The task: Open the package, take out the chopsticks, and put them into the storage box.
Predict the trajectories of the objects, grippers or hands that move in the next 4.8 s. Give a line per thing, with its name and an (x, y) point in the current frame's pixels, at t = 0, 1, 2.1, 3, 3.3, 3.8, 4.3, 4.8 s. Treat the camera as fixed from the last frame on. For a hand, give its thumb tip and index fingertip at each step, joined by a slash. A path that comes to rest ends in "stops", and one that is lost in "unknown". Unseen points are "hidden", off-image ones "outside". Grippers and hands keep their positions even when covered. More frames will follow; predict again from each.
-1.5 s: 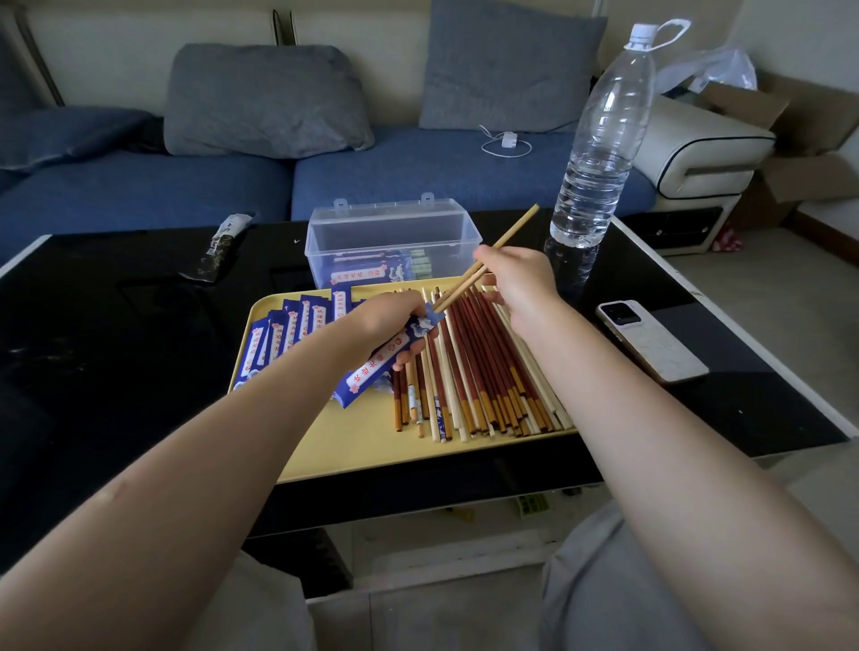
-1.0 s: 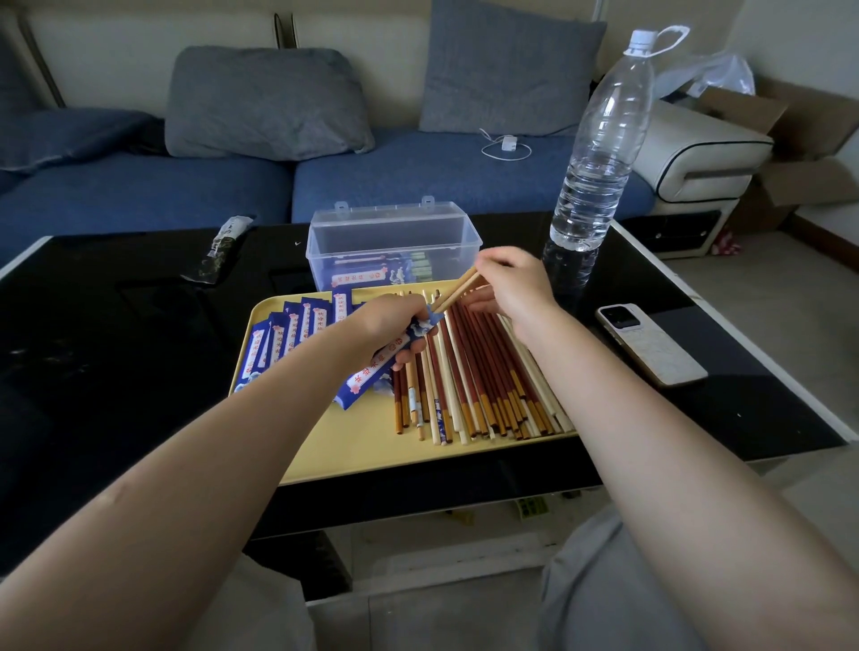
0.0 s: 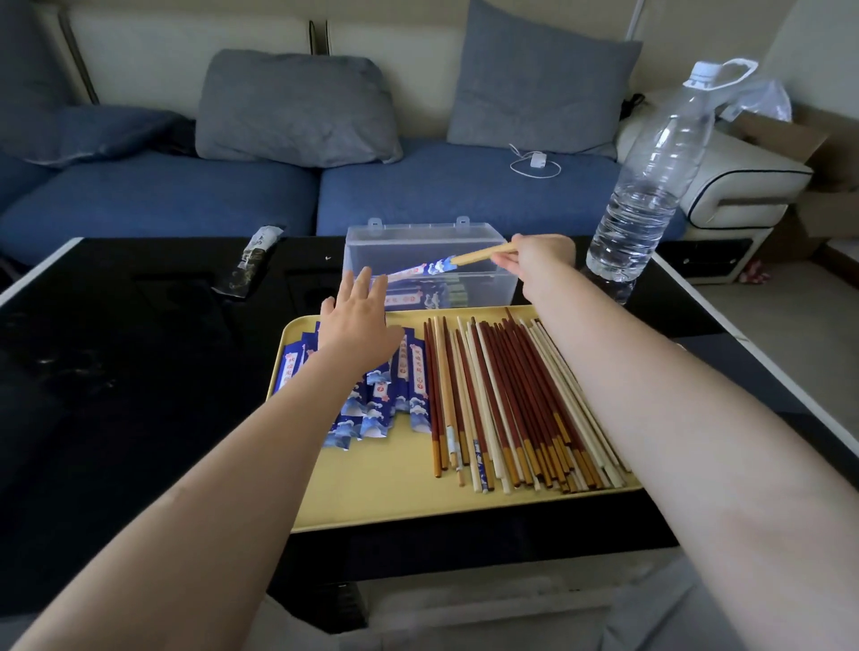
pair of light wooden chopsticks: (452, 262) (447, 290) stops
blue chopstick sleeve: hidden hidden (469, 326) (409, 368) (406, 366) (428, 388) (429, 387) (422, 370)
tan chopstick with white band: (444, 400) (444, 400) (444, 400) (449, 411) (511, 287) (568, 282) (566, 282) (426, 299)
left hand: (394, 323)/(379, 267) (377, 349)/(376, 352) (490, 333)/(463, 326) (437, 325)/(437, 347) (416, 328)/(441, 345) (452, 352)/(462, 385) (454, 349)/(464, 378) (444, 314)/(447, 332)
right hand: (501, 243)/(509, 247) (395, 399)/(423, 388) (493, 308)/(486, 317) (473, 390)/(450, 400) (495, 291)/(481, 299) (571, 263)/(551, 286) (561, 268)/(538, 288) (457, 360)/(452, 367)

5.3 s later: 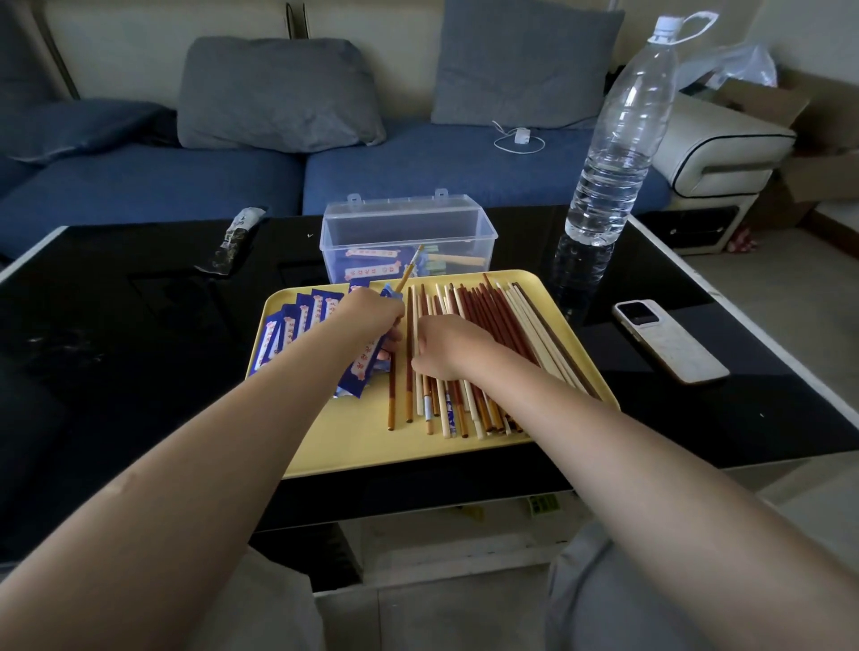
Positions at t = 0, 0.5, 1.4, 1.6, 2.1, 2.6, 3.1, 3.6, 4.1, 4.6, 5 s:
blue chopstick sleeve: (369, 352) (369, 355) (392, 354) (395, 354) (395, 357) (407, 352) (403, 359) (410, 302) (402, 224) (381, 244) (381, 244)
tan chopstick with white band: (397, 291) (404, 293) (444, 296) (452, 305) (454, 310) (460, 300) (460, 308) (462, 270) (445, 215) hidden hidden
tan chopstick with white band: hidden (439, 382) (525, 235) (531, 238) (523, 241) (497, 254) (476, 289) (462, 266) (446, 212) hidden hidden
left hand: (396, 307)/(394, 322) (400, 307)/(393, 328) (421, 311)/(425, 321) (427, 308)/(434, 328) (428, 315)/(433, 334) (444, 302)/(457, 325) (447, 306)/(463, 332) (416, 252)/(428, 267) (370, 278)/(351, 230) (369, 283)/(352, 234) (378, 281)/(374, 270)
right hand: (421, 353)/(422, 354) (424, 352)/(426, 321) (537, 211)/(517, 235) (542, 217)/(521, 238) (532, 220)/(511, 243) (492, 235)/(486, 245) (517, 244)/(542, 212) (517, 237)/(503, 234) (503, 208)/(496, 199) (472, 213)/(467, 204) (446, 244)/(434, 248)

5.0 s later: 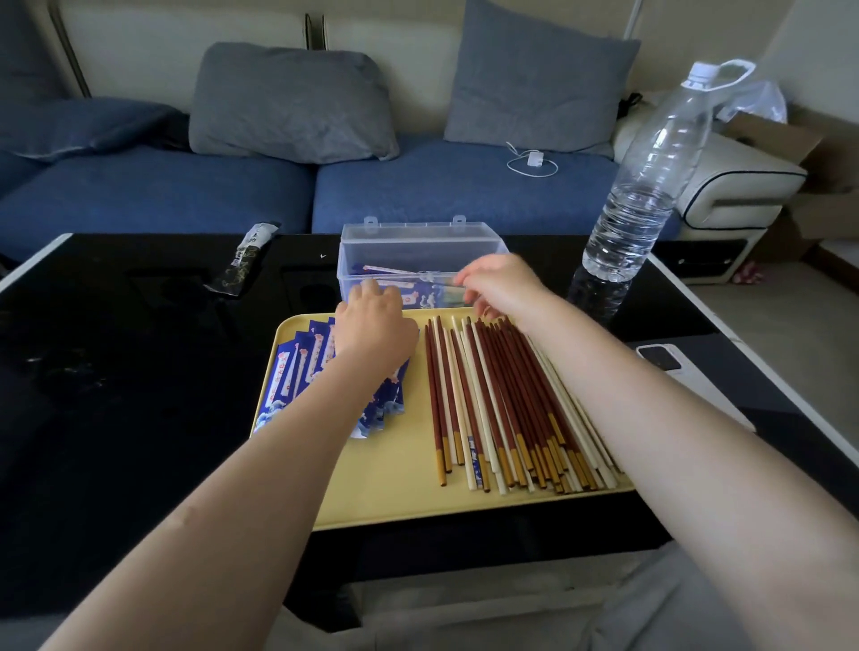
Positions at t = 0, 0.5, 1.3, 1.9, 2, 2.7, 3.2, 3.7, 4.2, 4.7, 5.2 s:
blue chopstick sleeve: hidden (375, 360) (399, 318) (458, 299) (466, 312) (452, 350) (438, 372) (433, 324) (467, 330) (433, 351) (435, 345)
dark red chopstick with yellow end: (435, 399) (435, 399) (451, 344) (520, 283) (529, 279) (527, 267) (529, 290) (475, 337) (488, 339) (510, 315) (542, 300)
left hand: (398, 317)/(393, 304) (382, 359)/(371, 330) (382, 327)/(374, 317) (428, 331)/(438, 334) (434, 338)/(444, 346) (474, 324)/(471, 334) (456, 328)/(470, 363) (412, 315)/(412, 311) (450, 329)/(468, 303) (437, 348)/(416, 359) (449, 349)/(424, 362)
right hand: (470, 282)/(457, 285) (416, 408)/(444, 400) (453, 348)/(460, 364) (491, 283)/(504, 285) (504, 276)/(519, 280) (521, 267)/(512, 271) (551, 256)/(535, 277) (465, 327)/(460, 353) (475, 309)/(474, 332) (540, 286)/(526, 301) (583, 284)/(561, 290)

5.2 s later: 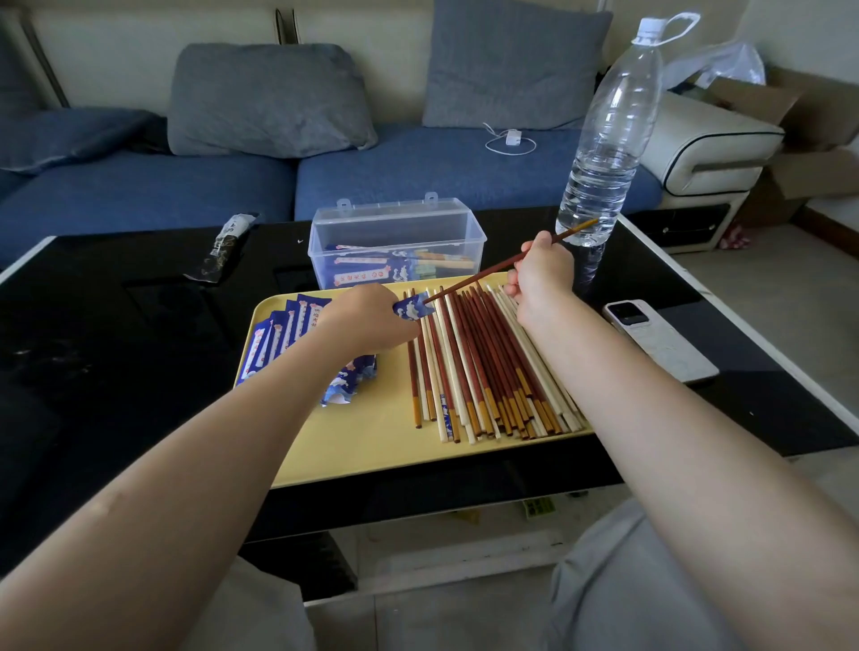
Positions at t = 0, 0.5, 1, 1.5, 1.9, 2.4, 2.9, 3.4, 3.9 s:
blue chopstick sleeve: (403, 310) (393, 342) (376, 349) (385, 355) (379, 353) (374, 364) (384, 362) (383, 362) (379, 356)
dark red chopstick with yellow end: (507, 263) (440, 274) (386, 285) (383, 293) (386, 286) (423, 302) (440, 304) (438, 303) (433, 299)
dark red chopstick with yellow end: (412, 365) (412, 365) (412, 365) (417, 356) (439, 264) (484, 248) (486, 253) (454, 282) (431, 293)
left hand: (416, 313)/(393, 327) (431, 297)/(427, 307) (394, 304)/(390, 309) (392, 308)/(387, 314) (388, 307)/(396, 309) (409, 293)/(416, 325) (432, 289)/(429, 331) (430, 290)/(427, 325) (423, 286)/(427, 322)
right hand: (541, 242)/(520, 248) (442, 261)/(429, 279) (412, 339)/(421, 346) (403, 358)/(409, 322) (439, 265)/(428, 270) (505, 215)/(490, 227) (498, 230)/(492, 237) (508, 228)/(512, 208) (477, 243)/(470, 244)

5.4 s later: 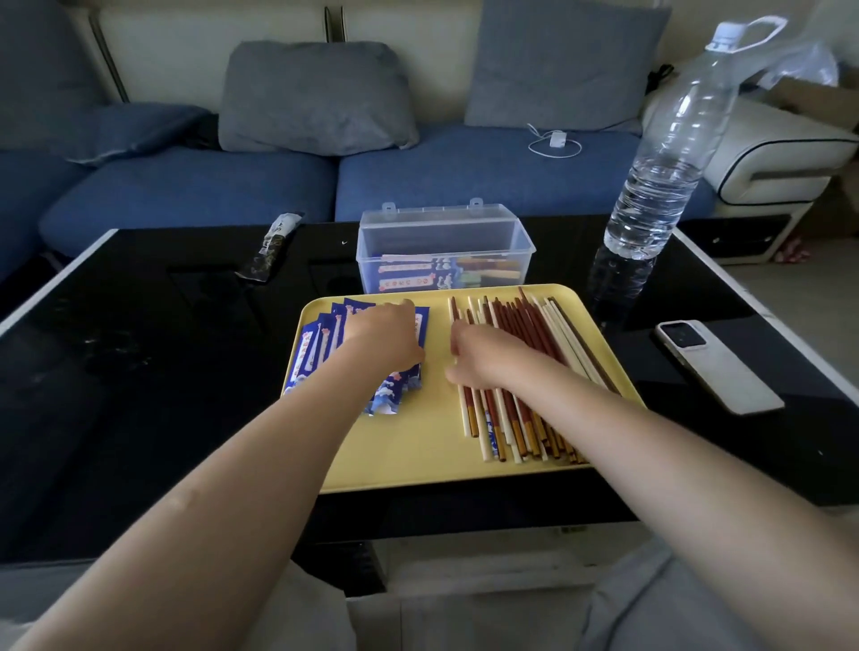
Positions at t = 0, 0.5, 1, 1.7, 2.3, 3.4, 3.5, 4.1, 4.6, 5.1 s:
blue chopstick sleeve: hidden (408, 284) (447, 303) (423, 314) (415, 331) (419, 357) (420, 359) (440, 373) (438, 363) (419, 373)
dark red chopstick with yellow end: hidden hidden (467, 380) (467, 380) (467, 382) (483, 288) (513, 257) (563, 263) (476, 299) (447, 305)
left hand: (412, 347)/(401, 318) (402, 285)/(412, 266) (465, 301)/(463, 272) (434, 309)/(430, 316) (438, 314)/(430, 331) (429, 315)/(448, 332) (429, 315)/(452, 332) (472, 327)/(479, 358) (461, 311)/(468, 328) (452, 321)/(451, 336)
right hand: (451, 367)/(454, 342) (454, 310)/(449, 315) (477, 308)/(472, 312) (464, 364)/(462, 350) (462, 376)/(459, 351) (495, 297)/(475, 287) (503, 264)/(495, 259) (593, 231)/(579, 244) (484, 305)/(471, 320) (479, 365)/(478, 367)

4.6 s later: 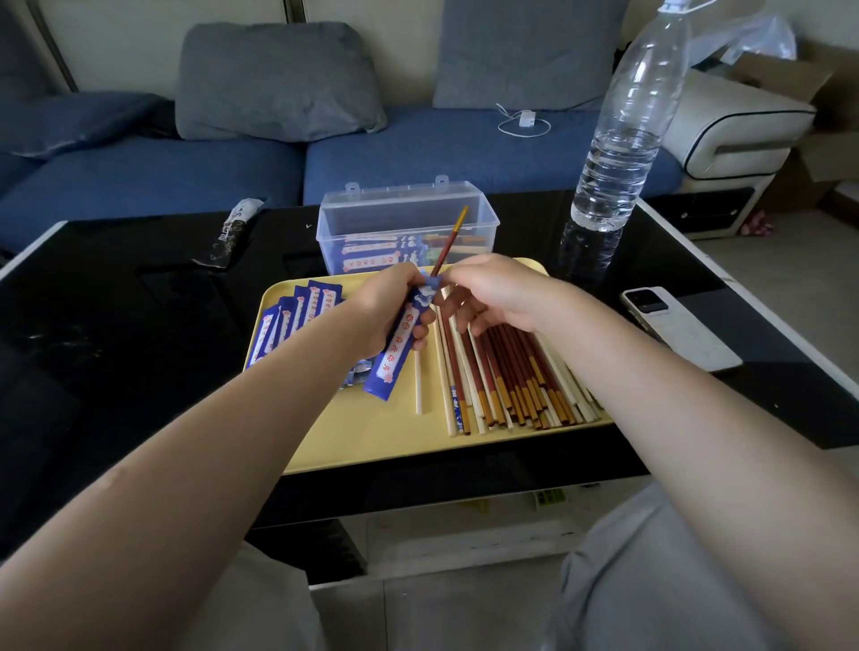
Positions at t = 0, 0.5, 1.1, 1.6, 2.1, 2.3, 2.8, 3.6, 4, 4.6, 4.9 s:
blue chopstick sleeve: (401, 338) (384, 350) (383, 357) (395, 355) (401, 353) (399, 354) (402, 352) (410, 263) (388, 204) (378, 237) (378, 237)
dark red chopstick with yellow end: (436, 270) (408, 279) (410, 281) (419, 281) (442, 291) (444, 295) (449, 294) (459, 240) (439, 197) (423, 236) (423, 236)
dark red chopstick with yellow end: (452, 362) (444, 363) (447, 311) (482, 225) (510, 214) (500, 222) (451, 288) (459, 236) (439, 193) (424, 234) (424, 234)
left hand: (423, 284)/(430, 301) (415, 296)/(415, 311) (416, 304)/(413, 318) (430, 295)/(433, 305) (432, 263)/(453, 320) (440, 263)/(455, 319) (451, 274)/(456, 319) (352, 225)/(366, 236) (349, 243)/(362, 251) (355, 265)/(360, 280) (378, 322)/(369, 303)
right hand: (445, 277)/(434, 293) (445, 339)/(445, 342) (438, 310)/(450, 324) (463, 230)/(461, 221) (513, 205)/(497, 223) (499, 213)/(486, 231) (512, 192)/(533, 182) (525, 202)/(520, 205) (493, 186)/(501, 192) (486, 206)/(479, 195) (463, 282)/(444, 289)

